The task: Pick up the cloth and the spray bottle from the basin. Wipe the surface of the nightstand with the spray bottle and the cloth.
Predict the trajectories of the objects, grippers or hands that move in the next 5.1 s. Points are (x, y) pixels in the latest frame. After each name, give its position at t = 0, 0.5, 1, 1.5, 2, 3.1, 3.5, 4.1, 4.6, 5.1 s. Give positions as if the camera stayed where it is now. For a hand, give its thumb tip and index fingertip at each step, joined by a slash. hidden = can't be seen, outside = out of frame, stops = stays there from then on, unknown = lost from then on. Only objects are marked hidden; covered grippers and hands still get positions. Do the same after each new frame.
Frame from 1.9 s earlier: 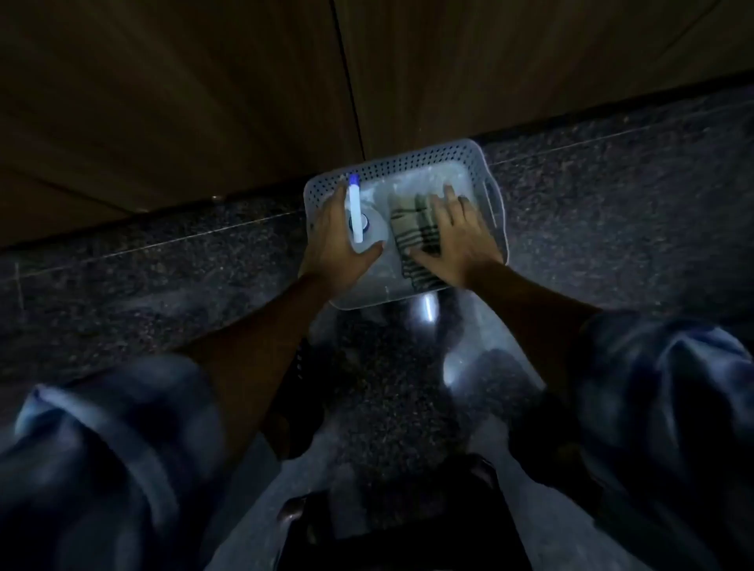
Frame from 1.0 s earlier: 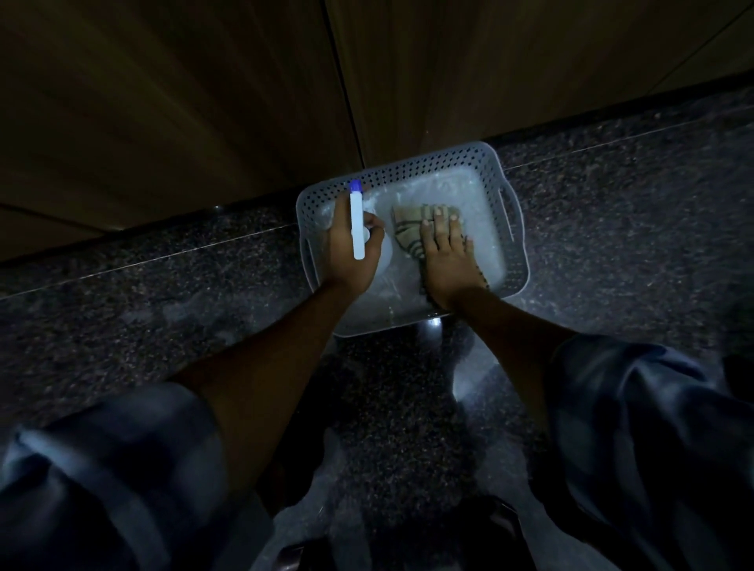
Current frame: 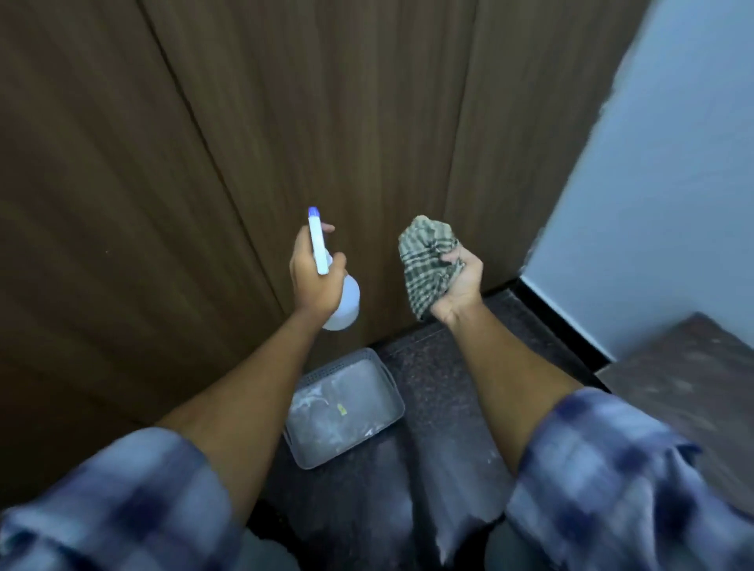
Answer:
white spray bottle with blue nozzle: (333, 283) (563, 297) outside (699, 426) (628, 366) (595, 333) (597, 334) (560, 366) (543, 364) (533, 378)
beige and green checked cloth: (428, 264) (702, 305) outside outside outside (730, 345) (702, 346) (709, 410) (698, 380) (705, 424)
left hand: (334, 264)/(333, 237) (573, 275)/(590, 243) outside outside (691, 358)/(688, 351) (649, 324)/(638, 323) (654, 328)/(653, 323) (617, 361)/(614, 361) (600, 354)/(596, 351) (590, 372)/(588, 368)
right hand: (443, 259)/(424, 235) (744, 306)/(697, 265) outside outside outside (703, 344)/(716, 328) (654, 336)/(650, 322) (691, 418)/(699, 394) (661, 368)/(676, 354) (685, 435)/(696, 401)

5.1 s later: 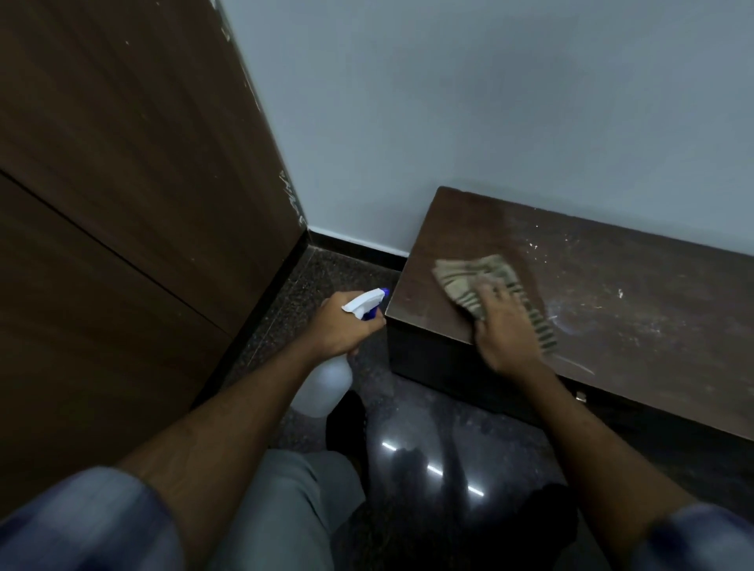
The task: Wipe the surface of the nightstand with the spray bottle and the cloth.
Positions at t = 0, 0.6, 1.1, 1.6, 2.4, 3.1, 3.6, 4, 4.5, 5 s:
white spray bottle with blue nozzle: (331, 365) (338, 375) (417, 321) (442, 264) (431, 262) (514, 272) (491, 281) (460, 311) (442, 409) (422, 394)
beige and green checked cloth: (490, 295) (478, 290) (536, 309) (557, 255) (540, 216) (637, 254) (609, 225) (552, 298) (595, 329) (566, 313)
left hand: (378, 318)/(376, 315) (386, 326)/(385, 325) (474, 277)/(469, 260) (494, 229)/(483, 228) (484, 230)/(476, 230) (579, 236)/(569, 237) (553, 248)/(540, 249) (520, 274)/(502, 266) (502, 361)/(489, 359) (480, 342)/(465, 335)
right hand: (482, 317)/(475, 278) (448, 302)/(459, 271) (526, 346)/(529, 304) (528, 260)/(543, 232) (515, 220)/(523, 200) (604, 257)/(619, 234) (600, 234)/(607, 216) (537, 321)/(528, 286) (564, 343)/(570, 307) (565, 342)/(566, 303)

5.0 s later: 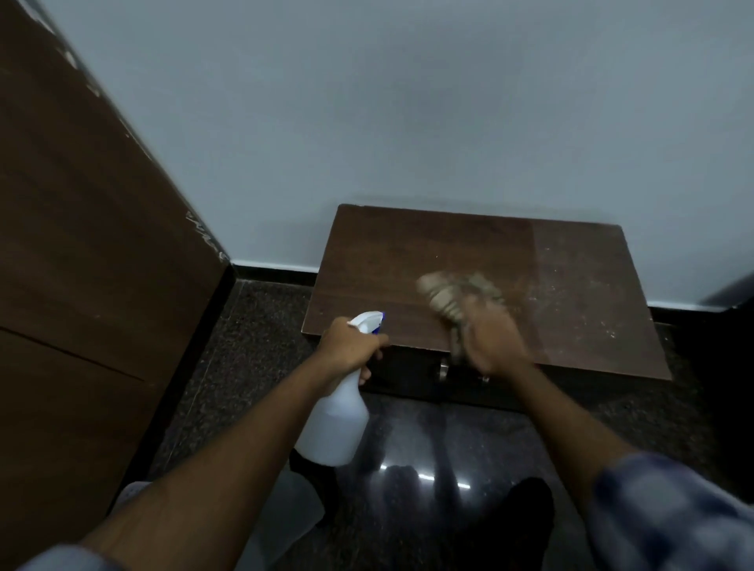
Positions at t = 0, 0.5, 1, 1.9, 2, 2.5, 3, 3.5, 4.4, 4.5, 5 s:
white spray bottle with blue nozzle: (343, 399) (347, 324) (432, 324) (460, 279) (457, 284) (528, 286) (511, 281) (505, 321) (489, 379) (487, 371) (479, 345)
beige and green checked cloth: (461, 298) (428, 253) (544, 309) (539, 240) (567, 226) (615, 280) (592, 239) (617, 301) (633, 300) (626, 290) (586, 260)
left hand: (386, 340)/(375, 336) (393, 269)/(380, 265) (485, 278)/(473, 285) (507, 239)/(492, 246) (509, 243)/(490, 247) (579, 251)/(573, 258) (561, 241)/(545, 245) (564, 277)/(545, 272) (546, 329)/(530, 333) (538, 321)/(523, 325) (529, 294)/(517, 300)
right hand: (463, 323)/(460, 290) (409, 267)/(415, 244) (534, 332)/(538, 294) (527, 258)/(523, 236) (559, 238)/(564, 220) (593, 291)/(611, 264) (573, 254)/(579, 231) (608, 324)/(605, 287) (618, 316)/(631, 292) (592, 302)/(611, 276) (578, 275)/(577, 251)

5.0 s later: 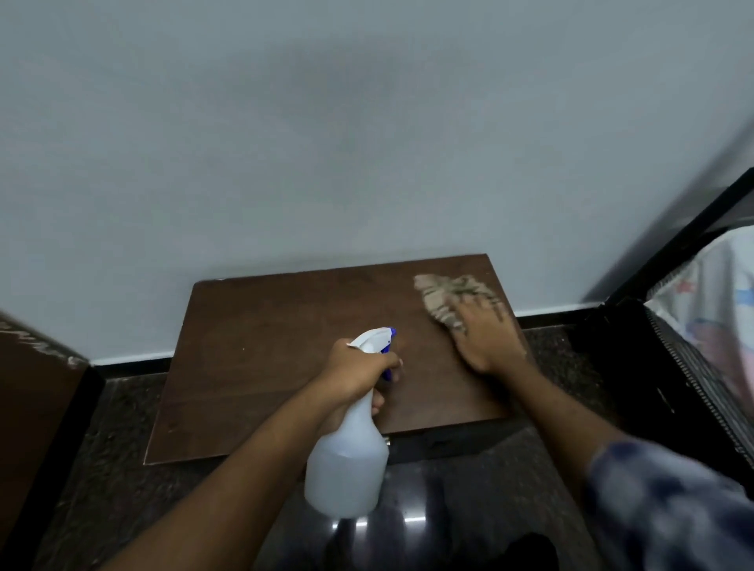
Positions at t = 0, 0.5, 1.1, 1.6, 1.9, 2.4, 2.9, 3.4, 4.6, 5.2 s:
white spray bottle with blue nozzle: (353, 436) (336, 359) (204, 404) (134, 397) (107, 432) (119, 570) outside (339, 543) outside outside
beige and green checked cloth: (458, 301) (422, 282) (315, 294) (230, 284) (206, 299) (258, 370) (258, 426) (445, 365) (295, 426) (177, 410)
left hand: (396, 363)/(389, 368) (365, 305)/(363, 312) (232, 340)/(234, 345) (165, 333)/(162, 325) (140, 356)/(139, 354) (160, 460)/(160, 456) (207, 504)/(201, 500) (370, 448)/(368, 445) (259, 490)/(252, 496) (146, 510)/(137, 524)
right hand: (453, 320)/(450, 293) (402, 302)/(403, 278) (289, 311)/(288, 284) (214, 296)/(217, 281) (190, 319)/(190, 297) (227, 393)/(231, 363) (261, 471)/(239, 426) (424, 385)/(425, 350) (304, 465)/(285, 422) (163, 441)/(161, 401)

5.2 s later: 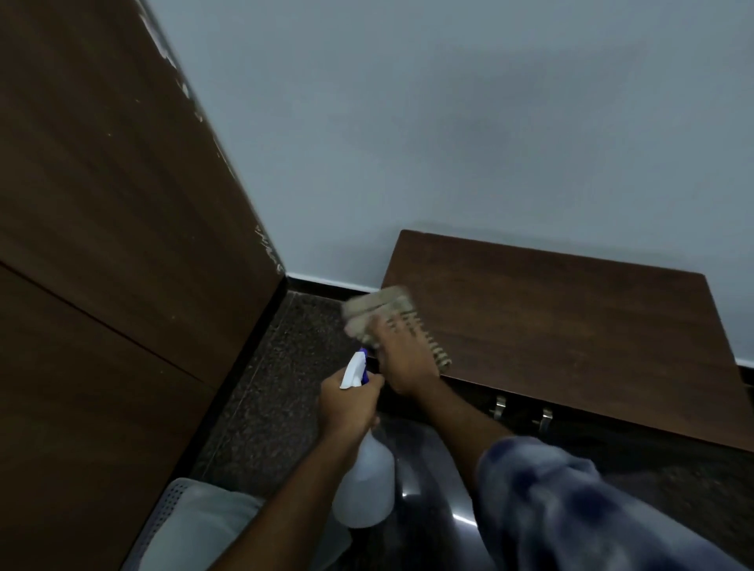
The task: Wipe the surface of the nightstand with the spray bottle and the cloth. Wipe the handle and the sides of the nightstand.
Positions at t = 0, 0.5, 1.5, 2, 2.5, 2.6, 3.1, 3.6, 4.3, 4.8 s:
white spray bottle with blue nozzle: (364, 447) (449, 507) (465, 504) (481, 525) (504, 530) (497, 528) (490, 511) (479, 513) (449, 503) (456, 516)
beige and green checked cloth: (388, 321) (551, 457) (506, 460) (547, 495) (562, 455) (548, 417) (536, 417) (577, 459) (485, 402) (483, 411)
left hand: (375, 381)/(373, 387) (465, 440)/(461, 432) (487, 454)/(489, 453) (522, 479)/(519, 472) (535, 465)/(536, 469) (522, 465)/(520, 472) (506, 451)/(507, 454) (504, 459)/(503, 458) (460, 437)/(464, 438) (467, 453)/(472, 450)
right hand: (377, 341)/(376, 312) (573, 445)/(552, 428) (535, 458)/(504, 449) (585, 494)/(540, 470) (594, 451)/(582, 446) (597, 428)/(563, 400) (552, 419)/(553, 408) (609, 467)/(586, 451) (508, 406)/(501, 386) (506, 409)/(503, 399)

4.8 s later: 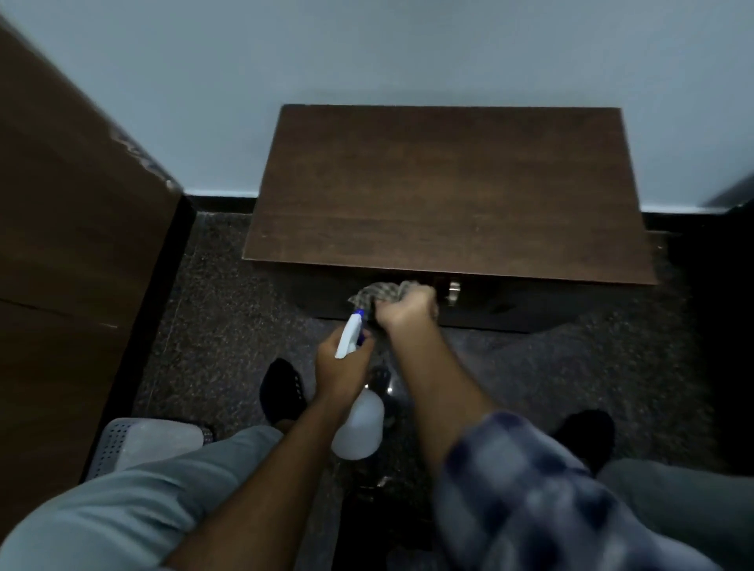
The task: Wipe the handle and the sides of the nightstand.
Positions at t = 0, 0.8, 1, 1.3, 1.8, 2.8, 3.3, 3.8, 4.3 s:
white spray bottle with blue nozzle: (358, 398) (438, 386) (417, 387) (416, 387) (493, 372) (486, 366) (472, 379) (481, 369) (473, 366)
beige and green checked cloth: (384, 295) (531, 319) (524, 308) (529, 310) (554, 364) (577, 301) (541, 340) (561, 314) (559, 320)
left hand: (369, 339)/(368, 334) (473, 337)/(472, 338) (448, 337)/(448, 339) (444, 341)/(442, 341) (544, 331)/(542, 333) (521, 325)/(523, 325) (509, 343)/(510, 340) (514, 339)/(521, 336) (501, 341)/(513, 337)
right hand: (409, 289)/(401, 279) (564, 316)/(534, 295) (561, 279)/(534, 271) (553, 283)/(523, 274) (589, 375)/(554, 349) (606, 290)/(581, 279) (559, 342)/(540, 328) (582, 314)/(571, 305) (586, 315)/(560, 293)

